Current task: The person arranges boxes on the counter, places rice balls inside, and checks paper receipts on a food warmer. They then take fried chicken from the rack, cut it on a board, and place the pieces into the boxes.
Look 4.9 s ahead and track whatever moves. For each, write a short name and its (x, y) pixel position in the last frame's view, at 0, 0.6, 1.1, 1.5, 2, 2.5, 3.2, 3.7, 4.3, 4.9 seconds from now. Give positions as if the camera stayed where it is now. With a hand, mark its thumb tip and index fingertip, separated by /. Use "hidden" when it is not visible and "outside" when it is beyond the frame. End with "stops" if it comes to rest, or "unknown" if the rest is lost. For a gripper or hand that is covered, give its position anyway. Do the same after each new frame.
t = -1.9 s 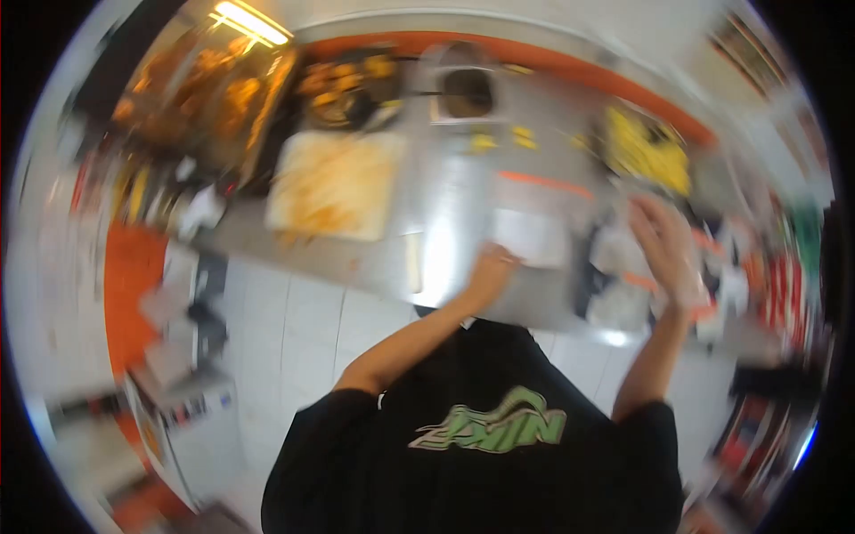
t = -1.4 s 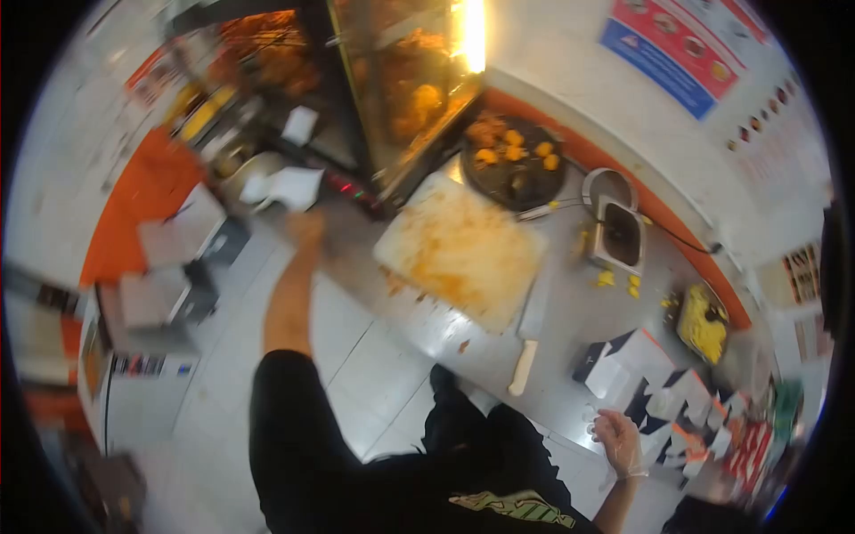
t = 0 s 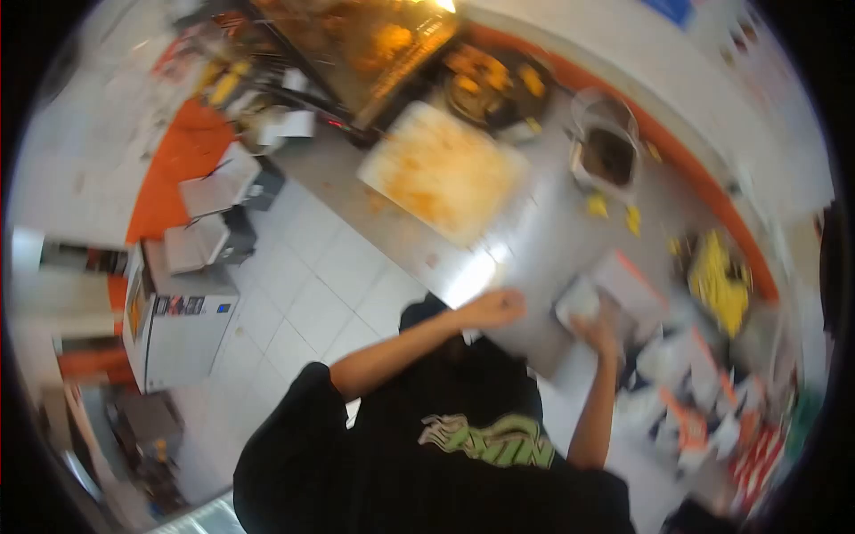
short paper receipts: (295, 79) (295, 79) (293, 115) (293, 145) (279, 165) (263, 152) (243, 63) (246, 64) (233, 68) (198, 72)
long paper receipt: (287, 125) (287, 125) (287, 125) (287, 125) (287, 125) (270, 119) (175, 73) (186, 56) (208, 76) (216, 93)
left hand: (527, 310)/(522, 300) (333, 241)/(341, 237) (252, 181)/(263, 178) (252, 141)/(261, 137) (245, 153)/(251, 140) (233, 142)/(240, 140) (168, 75)/(178, 69) (171, 75)/(179, 71) (178, 74)/(185, 68) (166, 73)/(171, 69)
right hand: (575, 318)/(600, 290) (310, 145)/(327, 116) (267, 102)/(266, 94) (269, 136)/(274, 124) (256, 158)/(264, 159) (285, 112)/(287, 119) (175, 85)/(167, 84) (184, 81)/(174, 73) (183, 96)/(185, 59) (220, 137)/(224, 127)

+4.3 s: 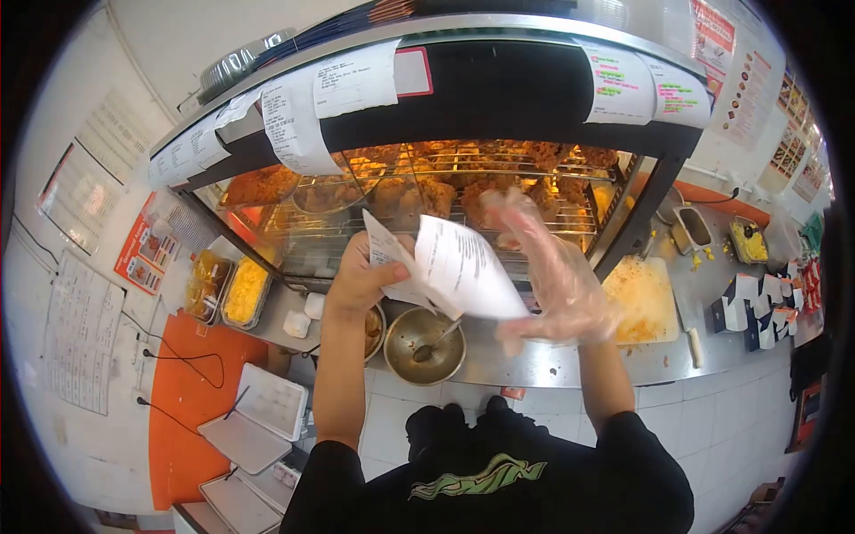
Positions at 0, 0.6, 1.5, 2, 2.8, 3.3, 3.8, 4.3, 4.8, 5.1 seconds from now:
short paper receipts: (391, 256) (263, 262) (416, 201) (519, 118) (441, 316) (463, 330) (427, 140) (344, 110) (371, 112) (359, 113)
long paper receipt: (465, 270) (401, 305) (465, 102) (488, 230) (478, 347) (500, 338) (512, 161) (503, 142) (500, 159) (495, 156)
left hand: (402, 266)/(411, 251) (278, 266)/(277, 256) (368, 198)/(391, 190) (471, 100)/(471, 86) (440, 315)/(442, 313) (464, 323)/(475, 307) (412, 140)/(427, 120) (311, 118)/(325, 101) (315, 117)/(336, 100) (303, 119)/(324, 94)
right hand: (498, 315)/(502, 223) (501, 372)/(493, 356) (475, 23)/outside (513, 40)/outside (484, 385)/(485, 355) (507, 336)/(507, 322) (535, 133)/(519, 140) (530, 123)/(517, 133) (525, 123)/(515, 124) (527, 115)/(515, 121)

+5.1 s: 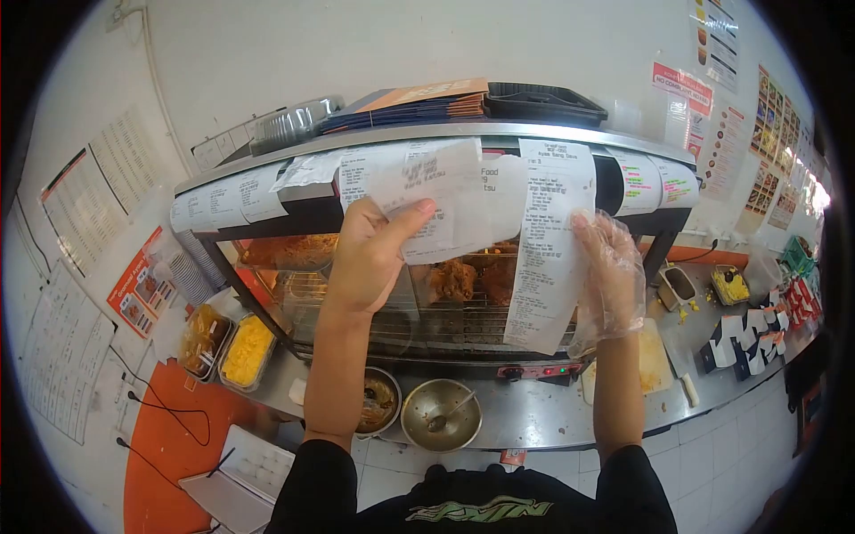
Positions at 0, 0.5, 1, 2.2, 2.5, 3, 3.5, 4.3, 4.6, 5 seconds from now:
short paper receipts: (445, 200) (456, 195) (472, 205) (523, 165) (542, 168) (572, 174) (598, 181) (592, 175) (586, 185) (589, 176)
long paper receipt: (550, 246) (591, 244) (551, 268) (564, 243) (554, 252) (559, 248) (545, 248) (530, 251) (525, 252) (555, 212)
left hand: (429, 203)/(443, 183) (433, 203)/(432, 176) (475, 215)/(479, 188) (530, 140)/(526, 118) (570, 163)/(574, 145) (577, 162)/(577, 152) (579, 169)/(581, 155) (580, 190)/(571, 161) (574, 164)/(561, 157) (543, 112)/(529, 135)
right hand: (583, 217)/(568, 218) (622, 236)/(610, 228) (582, 280)/(572, 264) (603, 222)/(587, 224) (581, 216)/(565, 219) (611, 232)/(615, 207) (663, 194)/(655, 159) (624, 169)/(606, 133) (623, 163)/(608, 132) (616, 171)/(600, 140)

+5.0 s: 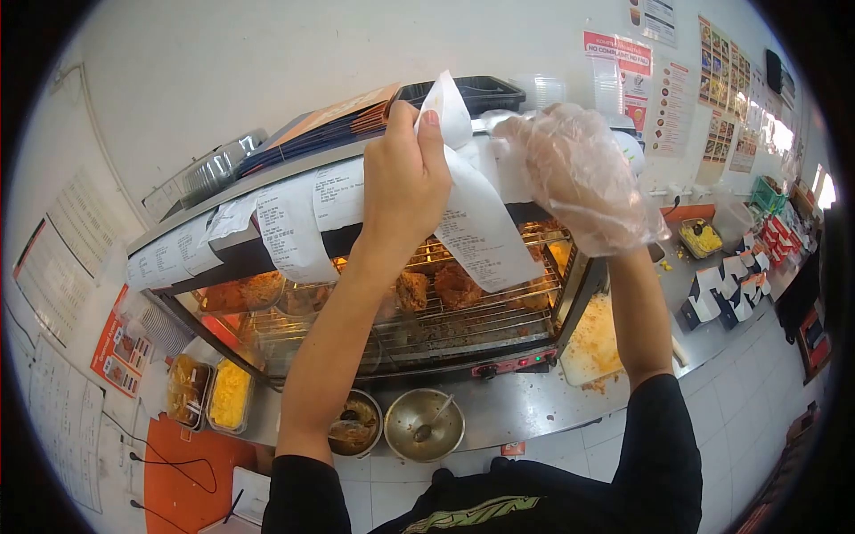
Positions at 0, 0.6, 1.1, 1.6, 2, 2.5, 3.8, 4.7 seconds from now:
short paper receipts: (508, 167) (467, 177) (471, 175) (479, 173) (485, 173) (485, 173) (485, 173) hidden
long paper receipt: (474, 214) (408, 258) (413, 273) (437, 276) (602, 240) stops
fried chicken piece: hidden hidden hidden hidden hidden hidden (538, 353) (652, 294)
fried chicken piece: hidden hidden hidden hidden hidden hidden (500, 370) (595, 340)
small fried chicken piece: hidden hidden hidden hidden hidden hidden (504, 349) (563, 325)
left hand: (436, 112)/(429, 139) (405, 158)/(400, 135) (419, 167)/(405, 155) (434, 163)/(416, 150) (422, 199)/(407, 154) (432, 428)/(430, 419) (474, 445)/(477, 442) (603, 328)/(594, 317)
right hand: (534, 156)/(510, 126) (533, 162)/(529, 146) (524, 161)/(523, 144) (521, 174)/(501, 144) (564, 211)/(564, 180) (507, 296)/(521, 276) (514, 367)/(512, 343) (651, 320)/(660, 318)

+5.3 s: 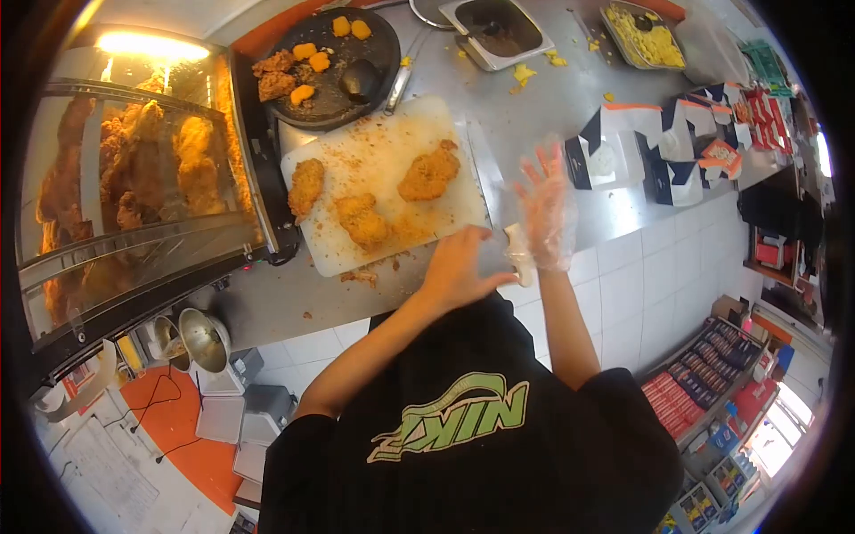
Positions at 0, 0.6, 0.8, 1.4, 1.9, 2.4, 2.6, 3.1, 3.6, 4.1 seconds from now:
white-handled knife: (501, 207) (501, 204) (504, 201) (420, 204) (441, 194) (441, 189) (432, 180) (441, 171) (479, 158) (522, 175)
fried chicken piece: (429, 175) (425, 174) (435, 192) (441, 188) (441, 188) (441, 188) (441, 188) (441, 188) (441, 188) (433, 204)
left hand: (500, 256)/(478, 224) (458, 216)/(436, 186) (442, 205)/(414, 177) (431, 148)/(423, 159) (456, 131)/(444, 148) (458, 127)/(448, 145) (447, 126)/(436, 141) (460, 112)/(445, 129) (436, 87)/(426, 111) (352, 251)/(352, 267)
right hand: (552, 186)/(551, 149) (509, 225)/(530, 211) (505, 238)/(517, 227) (439, 233)/(443, 229) (463, 234)/(464, 216) (465, 215)/(464, 195) (460, 214)/(458, 205) (467, 206)/(467, 193) (499, 183)/(503, 184) (404, 216)/(415, 189)

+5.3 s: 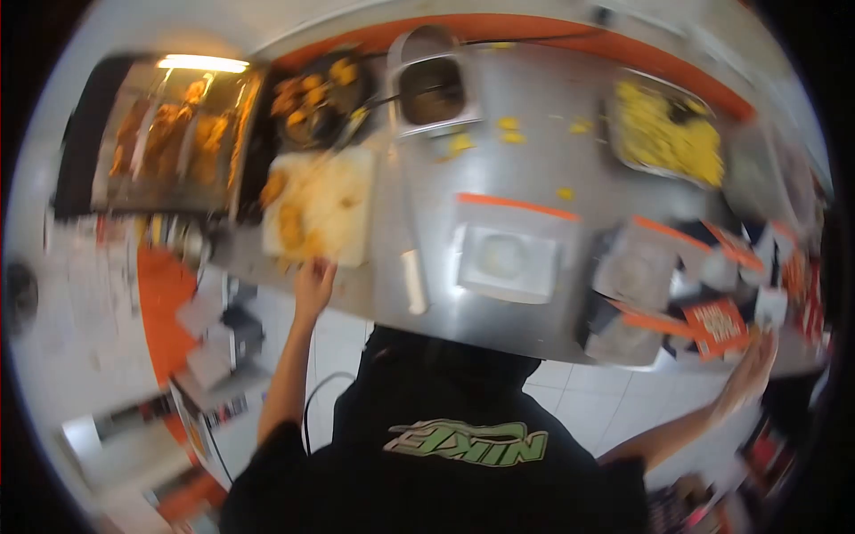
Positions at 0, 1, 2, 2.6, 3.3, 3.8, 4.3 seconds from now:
white-handled knife: (407, 240) (323, 244) (338, 219) (356, 222) (404, 218) stops
fried chicken piece: (291, 227) (291, 227) (291, 227) (291, 227) (310, 230) (521, 324) (784, 250)
left hand: (333, 263)/(326, 268) (317, 203)/(319, 207) (339, 163)/(341, 173) (354, 171)/(354, 181) (258, 224)/(259, 225) (276, 245)/(278, 247) (314, 274)/(311, 271)
right hand: (758, 339)/(770, 329) (315, 274)/(322, 277) (332, 248)/(342, 242) (348, 249)/(362, 247) (318, 222)/(332, 219) (492, 312)/(524, 278) (770, 255)/(776, 245)

